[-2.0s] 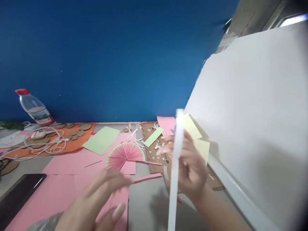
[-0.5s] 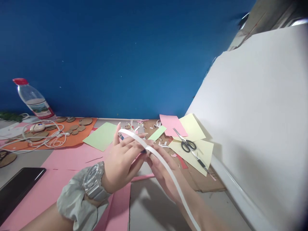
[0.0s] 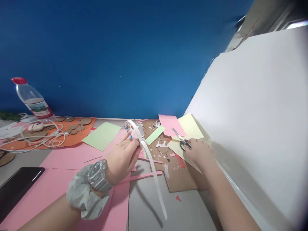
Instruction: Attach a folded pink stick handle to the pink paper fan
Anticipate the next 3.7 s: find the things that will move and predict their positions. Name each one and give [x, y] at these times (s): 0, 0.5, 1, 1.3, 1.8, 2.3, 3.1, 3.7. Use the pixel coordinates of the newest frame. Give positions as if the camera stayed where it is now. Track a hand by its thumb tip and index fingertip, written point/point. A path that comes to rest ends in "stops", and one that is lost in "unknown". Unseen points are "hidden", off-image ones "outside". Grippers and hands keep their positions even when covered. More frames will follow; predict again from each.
thin tape roll: [130, 130] [131, 136] [130, 136] [135, 138] [138, 141] [138, 141] [139, 140] [141, 140]
black-handled scissors: [182, 141] [191, 140] [167, 153] [165, 152] [166, 154] [167, 154] [167, 154] [165, 152]
left hand: [138, 147]/[142, 152] [137, 157]/[141, 160] [133, 151]/[139, 156] [138, 155]/[141, 164] [143, 159]/[144, 168] [145, 159]/[144, 167] [144, 157]/[142, 166] [143, 153]/[143, 160]
right hand: [188, 145]/[188, 143] [195, 145]/[196, 142] [172, 154]/[170, 148] [171, 154]/[168, 148] [172, 156]/[169, 149] [173, 155]/[169, 151] [172, 155]/[170, 152] [170, 154]/[169, 151]

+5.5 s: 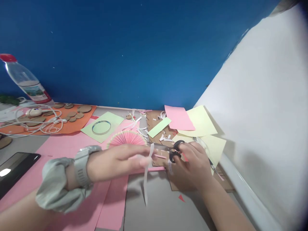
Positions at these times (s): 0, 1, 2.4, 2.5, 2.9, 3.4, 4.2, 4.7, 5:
white double-sided tape strip: hidden [146, 179] [150, 168] [146, 171] [115, 175] [116, 180] [114, 181] [115, 178] [113, 177]
black-handled scissors: [172, 150] [190, 142] stops
folded pink paper stick: [151, 169] [151, 169] [135, 173] [132, 174] [119, 179] [122, 180] [119, 179] stops
right hand: [177, 152]/[174, 150] [197, 142]/[194, 144] [157, 162]/[162, 172] [151, 163]/[157, 172] [116, 171]/[123, 177] [118, 175]/[123, 180] [121, 175]/[125, 181] [120, 171]/[123, 177] [117, 168]/[122, 175]

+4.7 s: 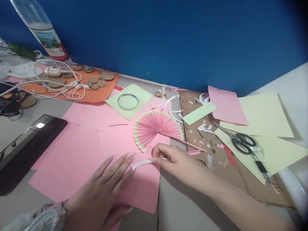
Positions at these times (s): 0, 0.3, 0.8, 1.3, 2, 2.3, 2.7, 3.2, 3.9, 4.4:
left hand: [127, 199]/[137, 170] [129, 200]/[136, 170] [127, 199]/[137, 170] [126, 199]/[140, 171] [131, 206]/[137, 168] [132, 205]/[136, 166] [132, 202]/[137, 164] [136, 208]/[140, 165] [132, 205]/[139, 164] [133, 205]/[139, 165]
right hand: [154, 157]/[158, 163] [155, 155]/[159, 163] [154, 155]/[156, 163] [155, 157]/[157, 164] [155, 157]/[157, 164] [154, 158]/[158, 165] [155, 159]/[159, 165] [157, 157]/[164, 163] [166, 156]/[171, 164] [167, 156]/[171, 164]

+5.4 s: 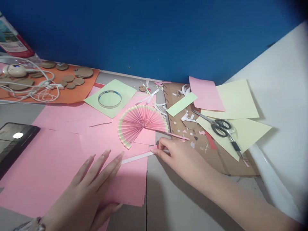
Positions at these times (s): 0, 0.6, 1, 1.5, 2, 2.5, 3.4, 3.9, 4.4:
white double-sided tape strip: [140, 157] [142, 155] [142, 155] [142, 155] [141, 155] [145, 154] [145, 155] [138, 163] [142, 178]
folded pink paper stick: [141, 153] [143, 153] [143, 152] [142, 153] [142, 152] [145, 152] [146, 152] [138, 161] [143, 174]
right hand: [157, 147]/[165, 155] [164, 146]/[170, 152] [164, 145]/[169, 151] [164, 146]/[168, 152] [168, 151]/[167, 152] [171, 143]/[175, 150] [174, 145]/[177, 151] [172, 155]/[176, 161] [164, 169]/[170, 176]

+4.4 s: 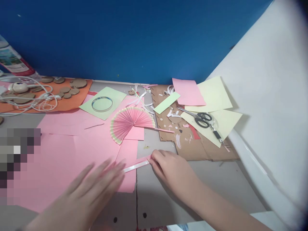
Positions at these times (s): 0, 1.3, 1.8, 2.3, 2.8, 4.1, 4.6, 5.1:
white double-sided tape strip: [132, 167] [151, 161] [150, 161] [153, 161] [146, 143] [152, 145] [153, 140] [155, 140]
folded pink paper stick: [132, 164] [152, 157] [150, 158] [153, 157] [146, 141] [152, 142] [153, 137] [154, 137]
left hand: [120, 208]/[132, 172] [139, 193]/[150, 162] [140, 193]/[150, 161] [140, 188]/[151, 162] [120, 146]/[131, 141] [133, 146]/[133, 163] [132, 150]/[124, 167] [140, 156]/[133, 169]
right hand: [152, 159]/[157, 165] [163, 154]/[166, 160] [157, 176]/[152, 157] [167, 169]/[163, 159] [179, 141]/[170, 141] [168, 143]/[160, 144] [179, 127]/[176, 128] [200, 117]/[199, 117]

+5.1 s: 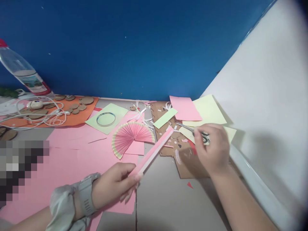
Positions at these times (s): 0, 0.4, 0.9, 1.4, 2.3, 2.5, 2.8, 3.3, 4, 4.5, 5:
white double-sided tape strip: [154, 155] [159, 151] [157, 152] [157, 154] [160, 152] [159, 152] [159, 152] [159, 152] stops
left hand: [140, 172]/[132, 186] [139, 169]/[135, 186] [138, 176]/[135, 187] [137, 181]/[139, 189] [137, 177]/[138, 185] unknown
right hand: [195, 133]/[193, 133] [144, 171]/[145, 177] [145, 176]/[144, 182] [148, 178]/[146, 184] [145, 176]/[144, 179] [145, 177]/[144, 180] [144, 177]/[144, 179] [145, 177]/[144, 178] [144, 182]/[145, 184] [146, 181]/[145, 184] [146, 180]/[146, 184]

